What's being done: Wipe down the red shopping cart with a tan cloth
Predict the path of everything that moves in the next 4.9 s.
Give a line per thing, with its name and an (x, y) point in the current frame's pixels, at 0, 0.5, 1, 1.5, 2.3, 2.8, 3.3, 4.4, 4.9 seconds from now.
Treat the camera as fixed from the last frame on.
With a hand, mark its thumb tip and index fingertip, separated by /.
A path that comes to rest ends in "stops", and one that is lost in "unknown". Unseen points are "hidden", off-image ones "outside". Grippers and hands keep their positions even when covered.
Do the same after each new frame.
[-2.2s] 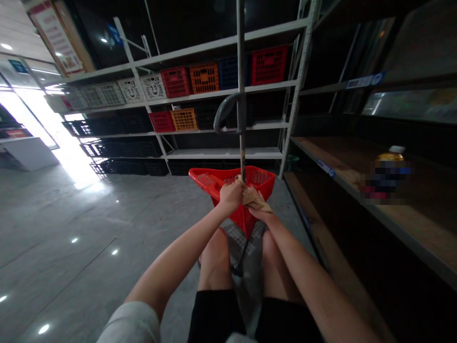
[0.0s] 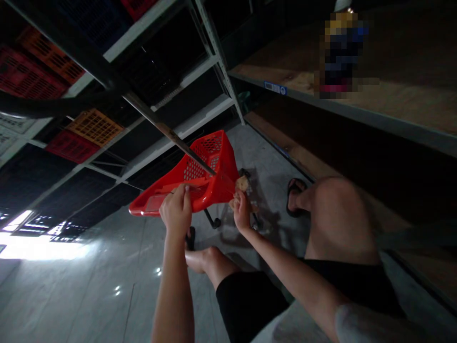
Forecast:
red shopping cart: (194, 183) (193, 183) (186, 184) (197, 192) (198, 187) (191, 188) (198, 184) (207, 182) (213, 189)
tan cloth: (241, 189) (232, 191) (244, 162) (218, 156) (241, 146) (219, 172) hidden (240, 143) (253, 174)
left hand: (186, 190)/(193, 189) (192, 185)/(199, 189) (209, 170)/(213, 165) (163, 205)/(177, 210) (181, 200)/(191, 209) (188, 195)/(200, 203) (205, 181)/(218, 179) (210, 179)/(217, 182) (214, 185)/(219, 193)
right hand: (237, 202)/(234, 189) (236, 193)/(232, 177) (234, 170)/(228, 155) (221, 153)/(216, 152) (225, 126)/(223, 135) (208, 196)/(195, 186) unknown

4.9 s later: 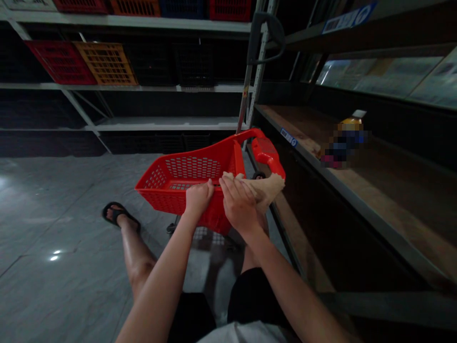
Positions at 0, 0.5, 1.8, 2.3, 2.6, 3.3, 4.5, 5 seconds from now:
red shopping cart: (206, 186) (205, 188) (210, 189) (208, 188) (206, 187) (215, 176) (214, 188) (200, 186)
tan cloth: (257, 189) (258, 175) (240, 160) (238, 168) (245, 185) (228, 170) (265, 185) (230, 185)
left hand: (210, 182)/(208, 192) (220, 188)/(219, 196) (220, 197)/(223, 205) (217, 192)/(219, 200) (219, 189)/(217, 195) (205, 192)/(198, 193) (200, 206)/(189, 208) (176, 212)/(173, 223)
right hand: (226, 195)/(216, 179) (266, 171)/(261, 168) (240, 151)/(238, 154) (245, 163)/(240, 166) (259, 184)/(246, 187) (217, 188)/(214, 186) (253, 193)/(256, 183) (225, 189)/(228, 184)

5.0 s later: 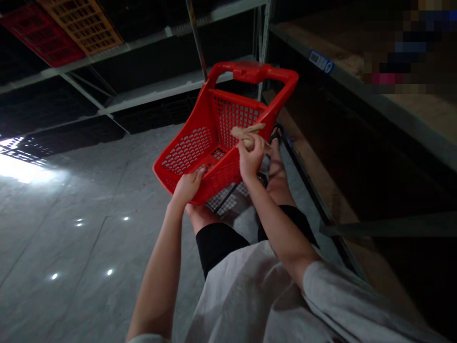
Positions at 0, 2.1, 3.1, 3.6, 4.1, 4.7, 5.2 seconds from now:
red shopping cart: (218, 143) (217, 138) (220, 134) (221, 134) (224, 140) stops
tan cloth: (248, 135) (210, 190) (230, 163) (240, 151) (247, 127) (285, 114) (294, 120)
left hand: (201, 169)/(201, 180) (202, 164)/(208, 176) (221, 147)/(223, 159) (223, 155)/(218, 161) (221, 162)/(217, 168) (224, 161)/(219, 166) (225, 158)/(220, 162)
right hand: (244, 141)/(247, 135) (212, 194)/(207, 188) unknown

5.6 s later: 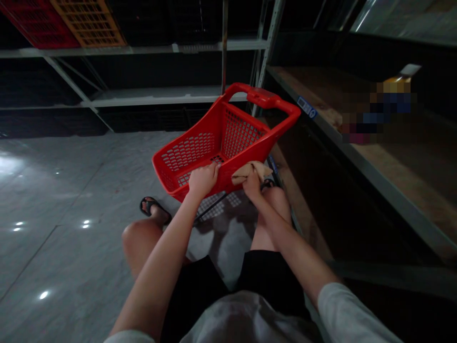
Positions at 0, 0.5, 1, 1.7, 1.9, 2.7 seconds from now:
red shopping cart: (220, 149) (225, 139) (227, 132) (223, 131) stops
tan cloth: (251, 171) (241, 146) (260, 130) (258, 134) (241, 148) hidden
left hand: (219, 166)/(215, 170) (203, 162)/(197, 173) (209, 163)/(206, 168) (209, 163)/(204, 169) (212, 164)/(207, 170) (213, 165)/(208, 172)
right hand: (245, 173)/(244, 162) (233, 153)/(229, 145) (256, 131)/(255, 127) (251, 139)/(257, 132) (232, 155)/(236, 149) unknown

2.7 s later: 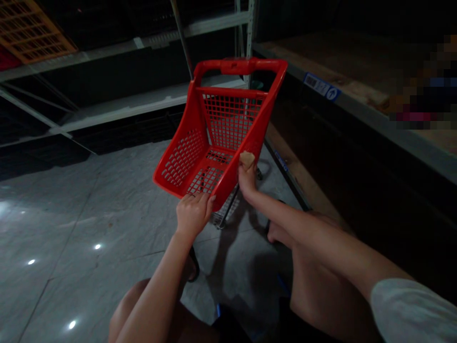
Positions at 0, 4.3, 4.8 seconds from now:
red shopping cart: (218, 141) (199, 144) (194, 149)
tan cloth: hidden (236, 136) (227, 156)
left hand: (212, 195)/(208, 201) (201, 196)/(197, 198) (205, 197)/(207, 192)

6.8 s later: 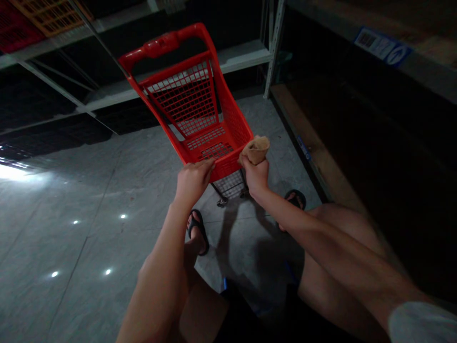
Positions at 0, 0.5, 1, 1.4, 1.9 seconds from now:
red shopping cart: (196, 116) (190, 117) (187, 117) (186, 113) (179, 110)
tan cloth: (255, 150) (267, 133) (259, 143) (251, 145) (248, 145)
left hand: (213, 168)/(215, 161) (210, 166)/(211, 165) (220, 162)/(219, 163) (224, 159)/(225, 157) (224, 156)/(226, 155)
right hand: (241, 158)/(245, 152) (250, 141)/(256, 136) (246, 152)/(250, 142) (235, 154)/(238, 148) (235, 151)/(240, 146)

